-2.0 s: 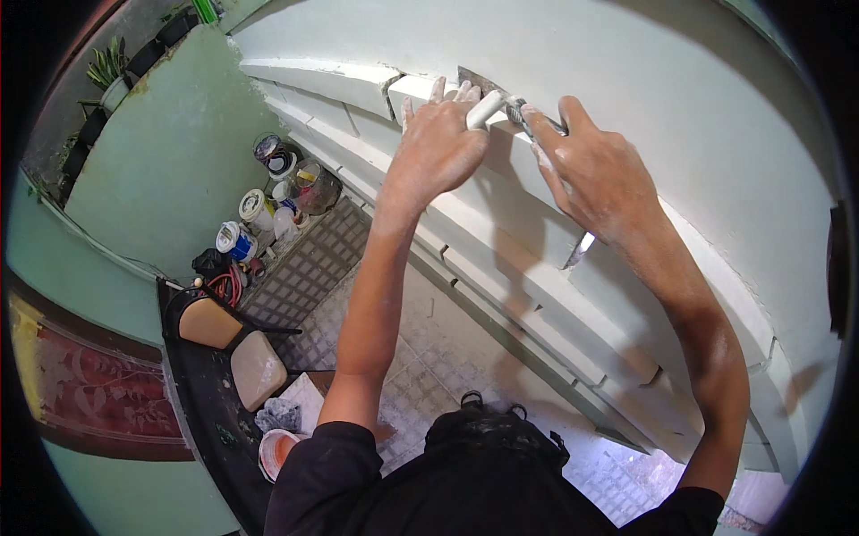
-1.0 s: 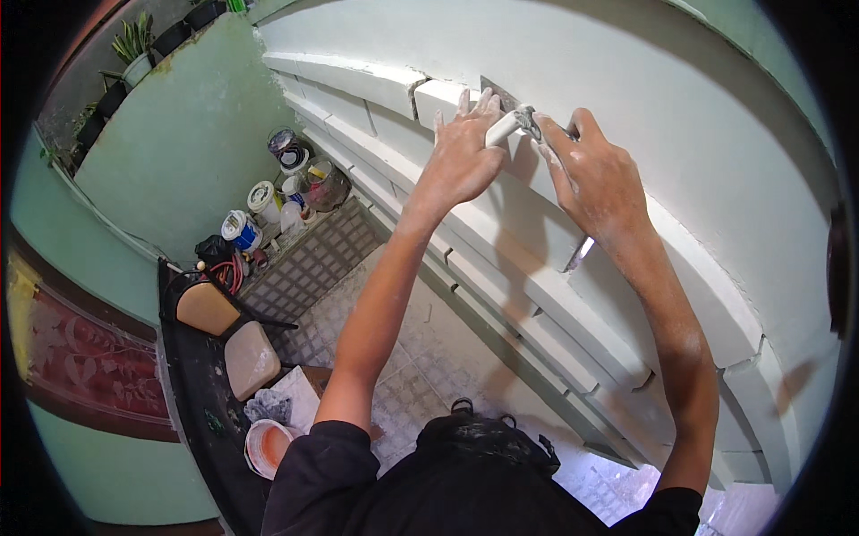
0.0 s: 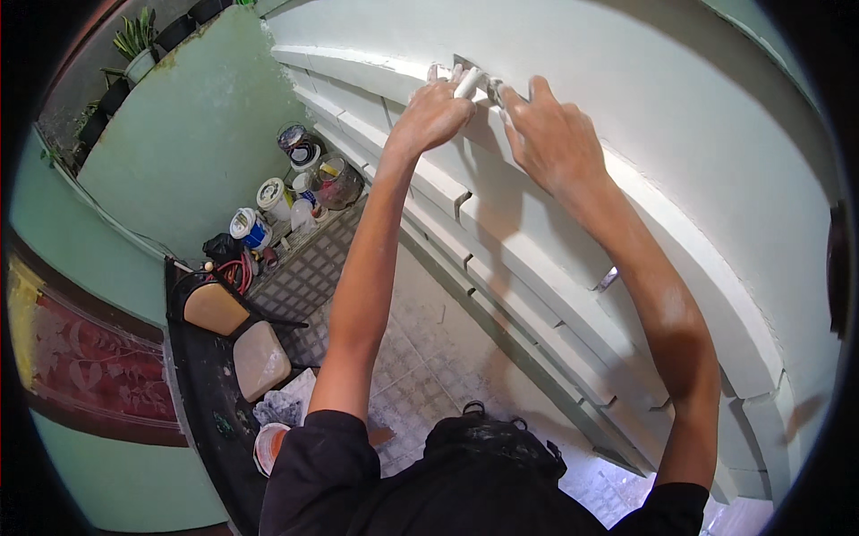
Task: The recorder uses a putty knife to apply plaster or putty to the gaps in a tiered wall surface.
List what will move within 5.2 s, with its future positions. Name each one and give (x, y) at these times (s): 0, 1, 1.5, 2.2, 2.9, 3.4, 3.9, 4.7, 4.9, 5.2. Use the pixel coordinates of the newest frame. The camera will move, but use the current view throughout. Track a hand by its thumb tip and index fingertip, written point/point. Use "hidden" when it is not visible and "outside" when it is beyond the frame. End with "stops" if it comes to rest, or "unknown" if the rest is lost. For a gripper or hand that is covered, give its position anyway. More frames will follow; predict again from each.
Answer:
metal putty knife: (489, 86) (509, 99) (491, 88) (433, 69) (395, 76) (509, 396) (502, 322) (439, 94) (444, 84) (441, 77)
folded white sandpaper: (467, 83) (489, 116) (475, 97) (422, 69) (378, 83) (468, 392) (467, 331) (428, 144) (438, 125) (439, 111)
left hand: (463, 115)/(465, 107) (488, 143)/(497, 114) (470, 119)/(479, 93) (424, 92)/(420, 101) (384, 101)/(388, 100) (467, 405)/(467, 399) (470, 346)/(476, 319) (420, 160)/(409, 89) (429, 139)/(426, 79) (426, 126)/(427, 68)
right hand: (521, 122)/(520, 105) (545, 141)/(537, 108) (518, 124)/(519, 101) (451, 95)/(457, 86) (422, 105)/(417, 87) (514, 412)/(512, 400) (515, 345)/(514, 335) (464, 131)/(456, 90) (466, 113)/(454, 78) (459, 105)/(451, 75)

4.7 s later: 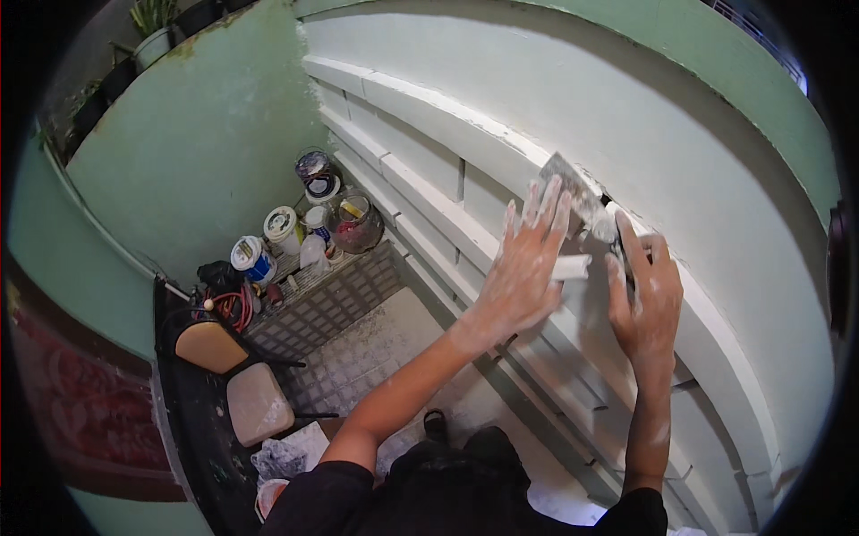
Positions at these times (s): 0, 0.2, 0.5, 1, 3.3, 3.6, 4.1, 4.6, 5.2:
metal putty knife: (596, 214) (592, 194) (587, 182) (569, 169) (439, 89) (481, 125) (499, 123) (461, 99) (434, 85)
folded white sandpaper: (570, 268) (572, 238) (574, 221) (558, 193) (433, 92) (473, 150) (503, 152) (457, 122) (430, 102)
left hand: (549, 277)/(563, 195) (554, 248)/(569, 178) (553, 232)/(569, 163) (539, 209)/(543, 149) (432, 107)/(433, 96) (470, 163)/(470, 120) (491, 169)/(486, 123) (447, 134)/(462, 106) (429, 109)/(438, 91)
right hand: (617, 269)/(621, 222) (613, 241)/(611, 197) (605, 228)/(603, 188) (593, 211)/(586, 174) (450, 110)/(444, 92) (502, 159)/(495, 129) (517, 157)/(511, 126) (477, 121)/(472, 99) (443, 105)/(442, 90)

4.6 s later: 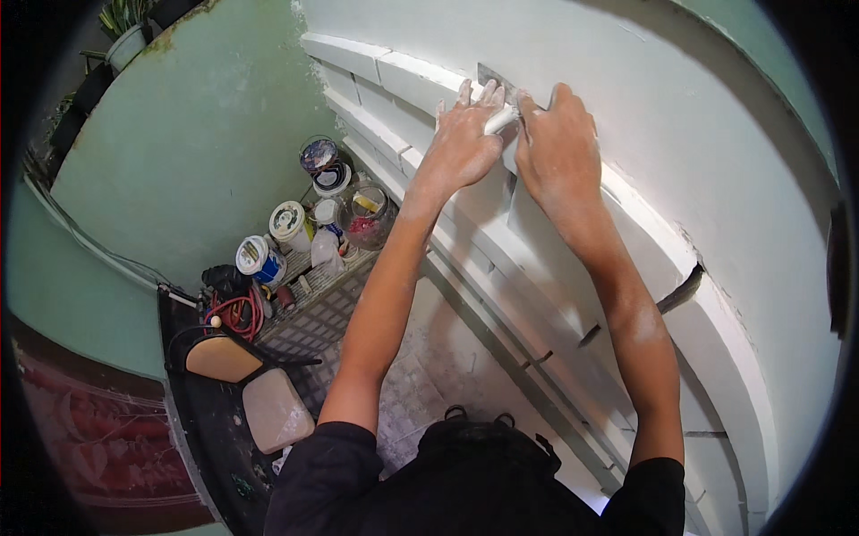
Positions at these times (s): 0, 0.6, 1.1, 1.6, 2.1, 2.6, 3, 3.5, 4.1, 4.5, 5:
metal putty knife: (509, 91) (466, 69) (437, 296) (485, 285) (441, 133) (458, 115) (457, 113) (460, 113) (449, 125) (431, 118) (446, 84)
folded white sandpaper: (501, 121) (459, 90) (429, 324) (497, 326) (633, 164) (602, 150) (582, 131) (600, 148) (612, 159) (594, 140) (577, 125)
left hand: (489, 138)/(505, 99) (460, 99)/(469, 75) (437, 327)/(448, 296) (503, 327)/(517, 306) (531, 127)/(462, 123) (544, 122)/(468, 118) (541, 124)/(467, 118) (538, 124)/(466, 117) (535, 128)/(459, 128) (495, 107)/(435, 119) (498, 107)/(477, 92)
right hand: (533, 125)/(525, 93) (481, 97)/(478, 76) (462, 324)/(464, 305) (512, 360)/(518, 332) (665, 212)/(643, 160) (631, 179)/(627, 166) (614, 169)/(608, 153) (623, 169)/(619, 161) (637, 192)/(639, 182) (628, 170)/(616, 148) (609, 161)/(607, 150)

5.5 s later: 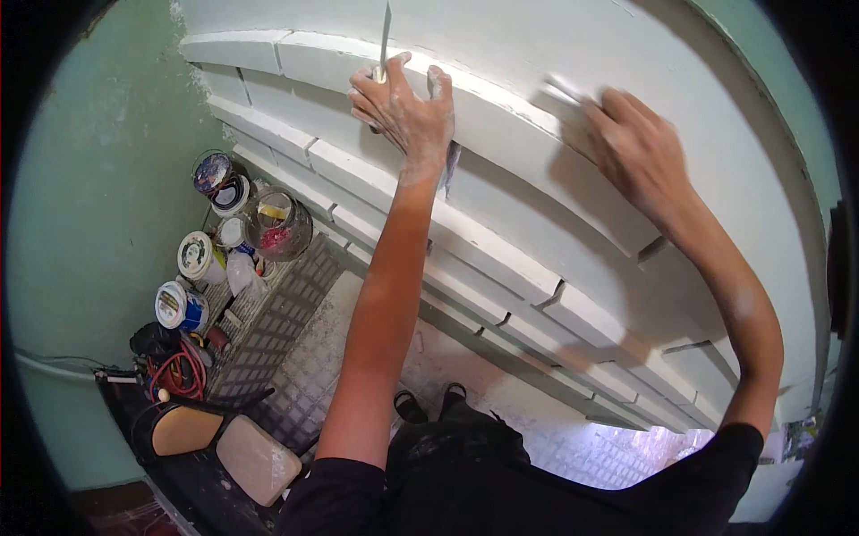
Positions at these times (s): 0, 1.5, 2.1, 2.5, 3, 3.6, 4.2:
metal putty knife: (383, 56) (356, 71) (355, 86) (360, 87) (348, 90) (365, 95) (366, 80)
folded white sandpaper: (565, 94) (452, 58) (397, 42) (367, 39) (382, 44) (462, 62) (510, 85)
left hand: (436, 74)/(405, 62) (433, 73)/(365, 63) (430, 69)/(350, 78) (421, 73)/(360, 81) (390, 79)/(350, 85) (404, 78)/(365, 81) (415, 72)/(364, 73)
right hand: (597, 129)/(595, 113) (480, 80)/(468, 70) (426, 54)/(421, 45) (396, 51)/(392, 44) (398, 57)/(394, 51) (485, 81)/(485, 76) (548, 117)/(544, 110)

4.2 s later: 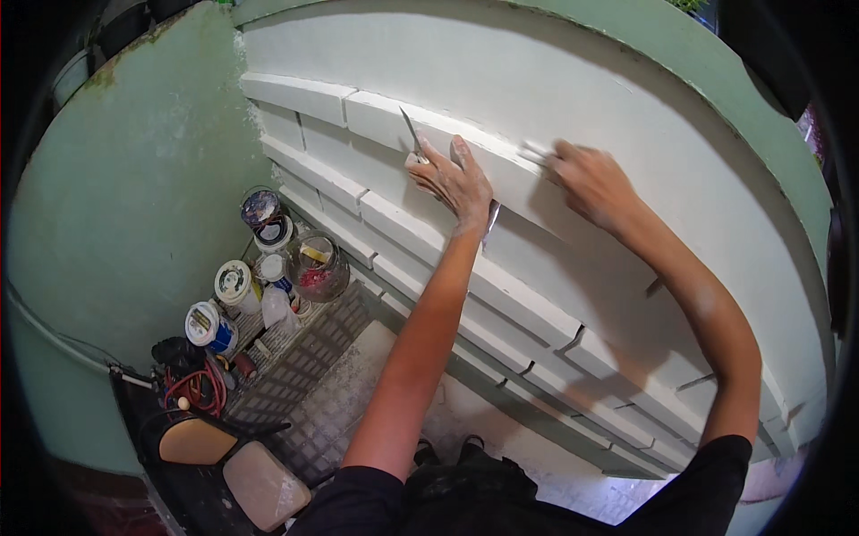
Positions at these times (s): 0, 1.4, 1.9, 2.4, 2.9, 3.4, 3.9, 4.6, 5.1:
metal putty knife: (417, 143) (409, 137) (404, 136) (400, 135) (409, 122) (415, 126) (481, 152) (469, 155) (473, 382)
folded white sandpaper: (536, 153) (585, 182) (613, 204) (616, 204) (599, 188) (718, 276) (667, 251) (707, 285) (687, 416)
left hand: (459, 140)/(415, 137) (453, 135)/(407, 136) (457, 136)/(406, 134) (455, 139)/(403, 137) (473, 130)/(416, 129) (481, 139)/(416, 133) (545, 175)/(481, 153) (537, 170)/(466, 159) (488, 385)/(485, 382)
right hand: (565, 179)/(563, 174) (615, 206)/(607, 196) (636, 228)/(628, 217) (638, 233)/(637, 222) (635, 215)/(626, 204) (736, 297)/(734, 281) (691, 269)/(678, 255) (720, 300)/(718, 287) (686, 427)/(691, 416)

